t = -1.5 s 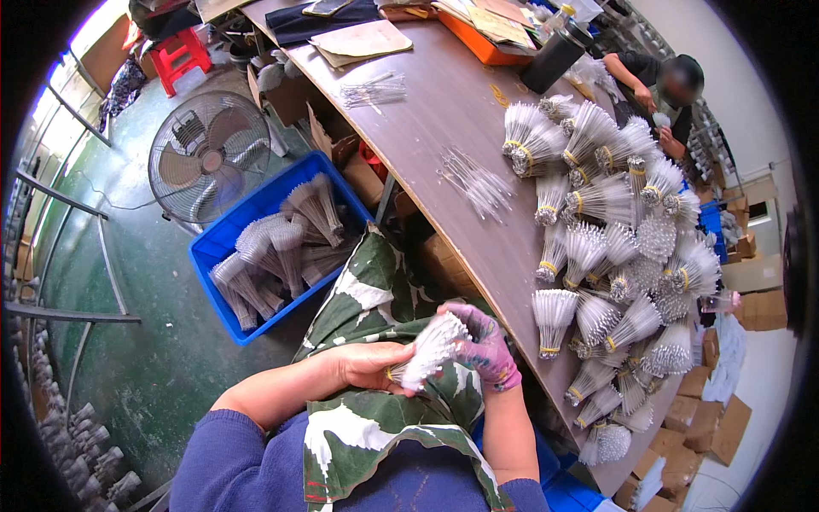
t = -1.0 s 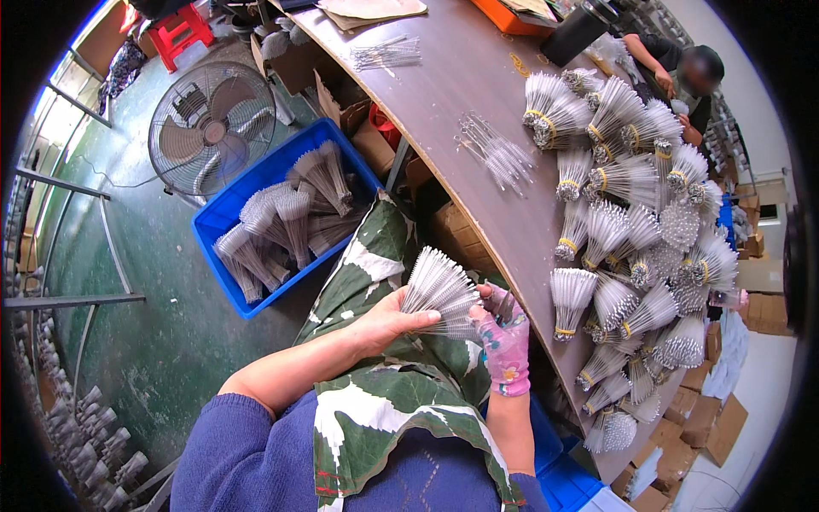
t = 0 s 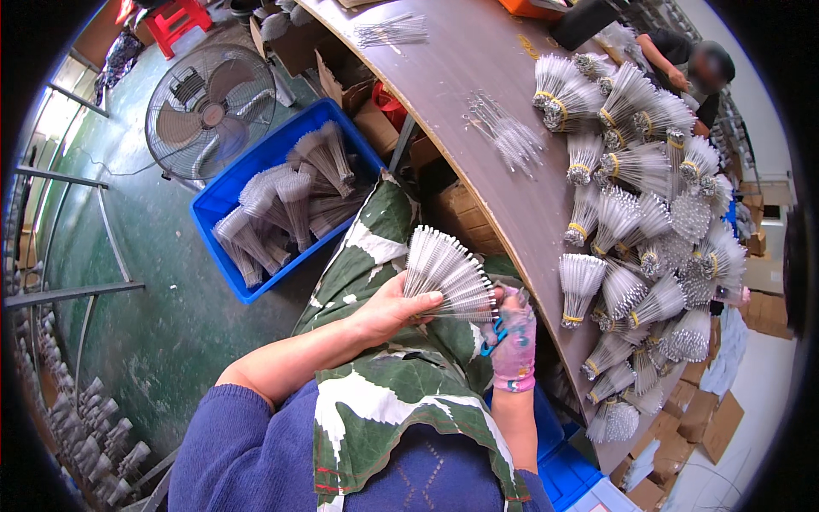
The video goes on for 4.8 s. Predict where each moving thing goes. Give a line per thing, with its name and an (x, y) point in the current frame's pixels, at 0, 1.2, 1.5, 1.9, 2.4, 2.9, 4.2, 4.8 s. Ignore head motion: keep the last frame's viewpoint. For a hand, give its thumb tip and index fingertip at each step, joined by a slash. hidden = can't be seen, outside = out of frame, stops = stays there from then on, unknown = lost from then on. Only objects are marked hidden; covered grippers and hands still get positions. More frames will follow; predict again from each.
banded bundle of white wire brushes: (447, 278) (454, 313) (453, 317) (456, 326) (457, 307) (490, 332) (493, 375) (520, 413)
left hand: (442, 295)/(443, 280) (436, 291)/(455, 296) (445, 301)/(462, 300) (452, 312)/(469, 311) (444, 293)/(463, 299) (485, 340)/(489, 323) (482, 405)/(473, 390) (483, 429)/(512, 392)
right hand: (492, 300)/(492, 294) (480, 319)/(485, 302) (480, 312)/(477, 310) (479, 301)/(477, 296) (516, 311)/(510, 299) (537, 321)/(514, 307) (531, 384)/(519, 363) (519, 427)/(519, 407)

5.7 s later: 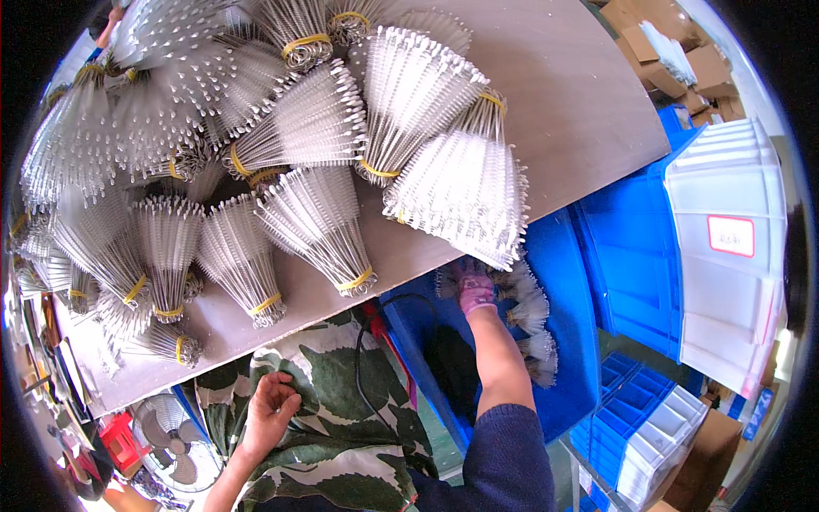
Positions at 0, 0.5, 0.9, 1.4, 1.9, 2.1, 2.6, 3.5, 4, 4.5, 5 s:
banded bundle of white wire brushes: (164, 343) (164, 343) (164, 343) (166, 323) (205, 410) (217, 424) (231, 437) (252, 461) (261, 465) stops
small blue-handled scissors: hidden hidden hidden hidden hidden (277, 405) (229, 429) hidden hidden hidden hidden
left hand: (297, 399)/(288, 379) (311, 398)/(302, 379) (286, 409)/(279, 390) (245, 403)/(243, 389) (240, 422)/(229, 385) (254, 434)/(227, 394) (268, 447)/(243, 411) (280, 465)/(260, 435) (285, 466)/(271, 440) stops
right hand: (458, 281)/(457, 263) (465, 279)/(467, 266) (418, 306)/(417, 295) (210, 334)/(196, 301) (274, 418)/(265, 390) (274, 418)/(264, 398) (227, 428)/(218, 420) (230, 435)/(256, 429) (236, 445)/(262, 441) (233, 449)/(257, 445) (242, 451)/(263, 442)

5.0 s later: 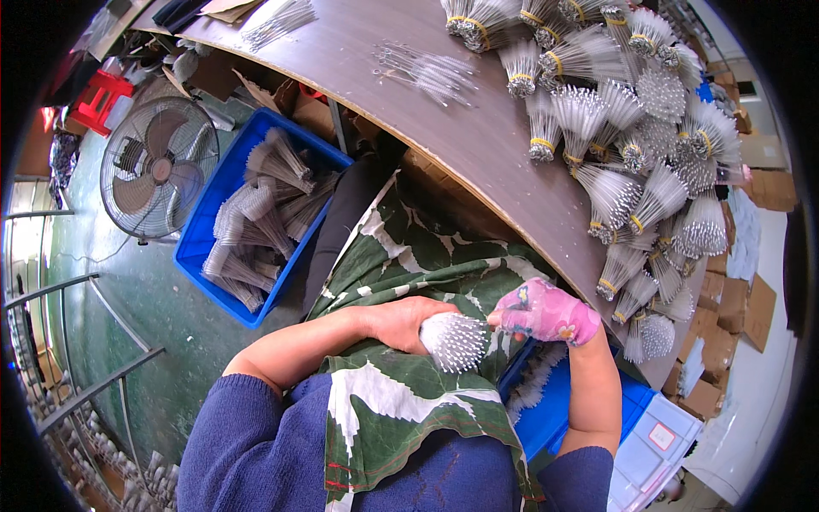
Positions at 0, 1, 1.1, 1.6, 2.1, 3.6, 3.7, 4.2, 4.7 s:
banded bundle of white wire brushes: (453, 340) (448, 325) (446, 323) (448, 318) (447, 320) (401, 256) (402, 257) (391, 241) (392, 238)
single thin wire brush: hidden hidden hidden hidden hidden (411, 263) (417, 265) (428, 187) (450, 90)
left hand: (432, 358)/(460, 326) (427, 352)/(457, 323) (425, 350)/(461, 322) (423, 348)/(456, 325) (423, 349)/(454, 326) (410, 288)/(403, 235) (412, 288)/(405, 236) (413, 271)/(406, 232) (414, 264)/(401, 227)
right hand: (494, 321)/(497, 329) (479, 315)/(474, 306) (477, 314)/(472, 303) (479, 300)/(477, 289) (476, 308)/(473, 298) (418, 265)/(407, 246) (420, 269)/(408, 250) (483, 181)/(487, 173) (476, 108)/(481, 94)

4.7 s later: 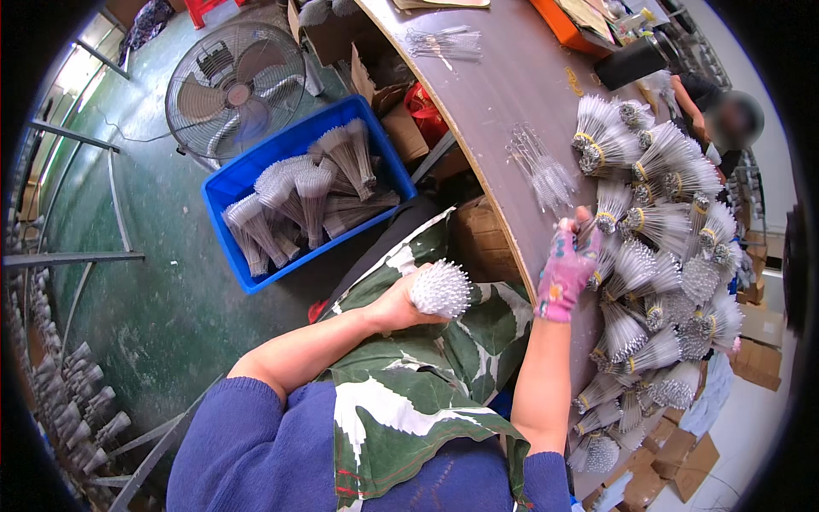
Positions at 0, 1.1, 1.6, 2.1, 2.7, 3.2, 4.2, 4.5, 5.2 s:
banded bundle of white wire brushes: (439, 291) (445, 326) (455, 336) (462, 314) (445, 301) (444, 307) (454, 309) (525, 291) (578, 301)
small blue-handled scissors: hidden hidden hidden (517, 337) (500, 338) (510, 353) (500, 368) (561, 378) (513, 381)
pair of thin wire brushes: hidden hidden (501, 339) (486, 341) (476, 329) (478, 336) (472, 342) (534, 354) (520, 347)
left hand: (446, 321)/(452, 285) (436, 354)/(455, 315) (445, 360)/(460, 325) (464, 352)/(475, 325) (451, 341)/(460, 317) (451, 342)/(460, 317) (460, 338)/(468, 324) (508, 319)/(528, 269) (515, 358)/(524, 341)
right hand: (563, 221)/(571, 211) (463, 326)/(471, 319) (537, 346)/(540, 348) (499, 331)/(497, 328) (494, 335)/(500, 320) (505, 331)/(504, 325) (506, 340)/(509, 329) (561, 363)/(567, 355) (526, 353)/(532, 345)

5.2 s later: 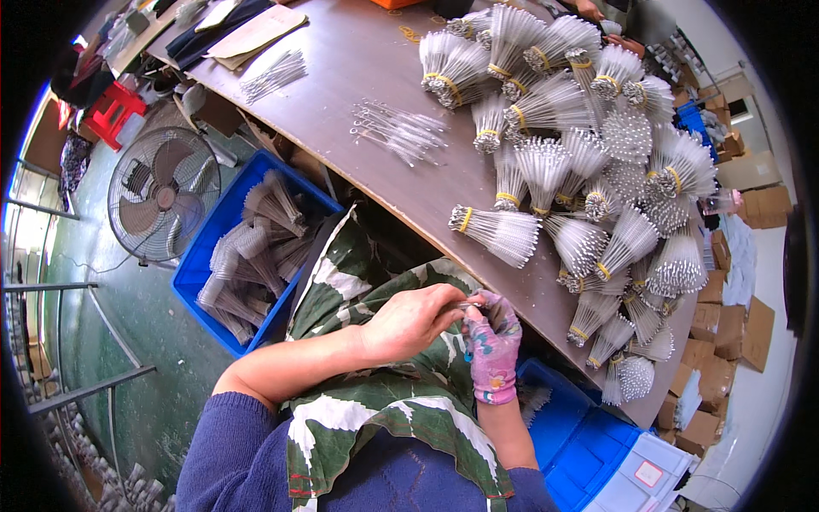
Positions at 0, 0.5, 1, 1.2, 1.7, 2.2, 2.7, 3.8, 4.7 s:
small blue-handled scissors: (470, 343) (448, 352) (459, 353) (448, 369) (445, 367) (454, 358) (445, 368) (437, 368) (433, 372)
pair of thin wire brushes: (459, 306) (427, 332) (429, 335) (428, 332) (425, 332) (423, 348) (424, 352) (413, 340) (413, 348)
left hand: (456, 319)/(461, 298) (420, 329)/(422, 340) (424, 339)/(428, 343) (423, 339)/(424, 335) (420, 338)/(423, 343) (419, 342)/(424, 354) (421, 347)/(424, 359) (407, 344)/(413, 339) (407, 353)/(407, 348)
right hand: (470, 310)/(474, 299) (450, 334)/(435, 339) (463, 331)/(436, 351) (458, 334)/(422, 368) (455, 332)/(419, 367) (460, 327)/(434, 362) (448, 334)/(425, 372) (441, 338)/(418, 374) (456, 336)/(431, 367)

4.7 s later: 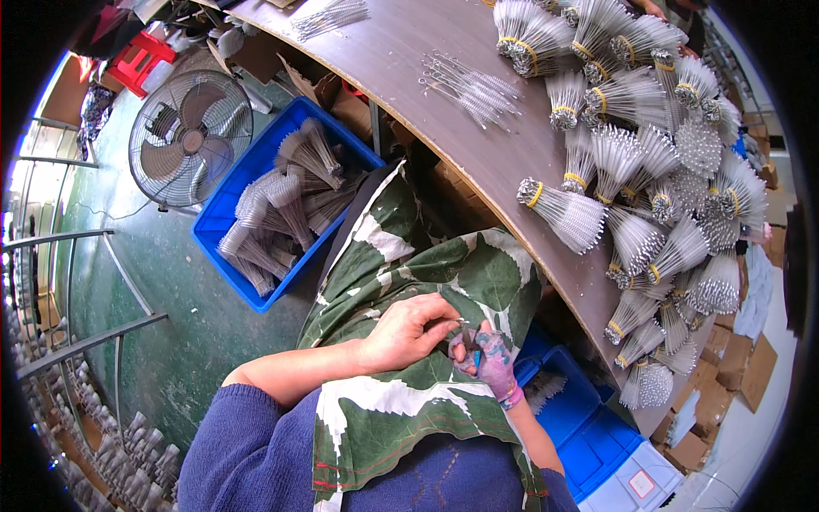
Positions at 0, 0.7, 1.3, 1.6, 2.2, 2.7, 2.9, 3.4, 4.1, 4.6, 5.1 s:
banded bundle of white wire brushes: (564, 214) (564, 214) (564, 214) (564, 214) (564, 214) (564, 214) (564, 214) (564, 214) (512, 239) (469, 293) (462, 304)
small blue-handled scissors: (472, 349) (486, 317) (486, 323) (484, 326) (481, 315) (484, 325) (484, 325) (506, 323) (563, 298) (517, 313) (506, 335)
pair of thin wire brushes: (457, 323) (447, 316) (449, 319) (452, 319) (450, 321) (448, 308) (448, 236) (469, 159) (492, 66) stops
left hand: (450, 327)/(450, 322) (445, 322)/(443, 318) (439, 316)/(443, 325) (440, 317)/(443, 329) (444, 320)/(449, 327) (442, 308)/(450, 314) (440, 239)/(451, 231) (493, 100)/(509, 75) (506, 263)/(514, 210) (470, 330)/(483, 290) (468, 337)/(488, 303)
right hand: (501, 315)/(471, 344) (468, 313)/(461, 308) (469, 313)/(469, 300) (462, 319)/(463, 307) (466, 306)/(461, 305) (492, 295)/(483, 275) (485, 301)/(474, 286) (521, 303)/(513, 293) (564, 278)/(564, 260) (513, 287)/(504, 271) (509, 299)/(499, 284)

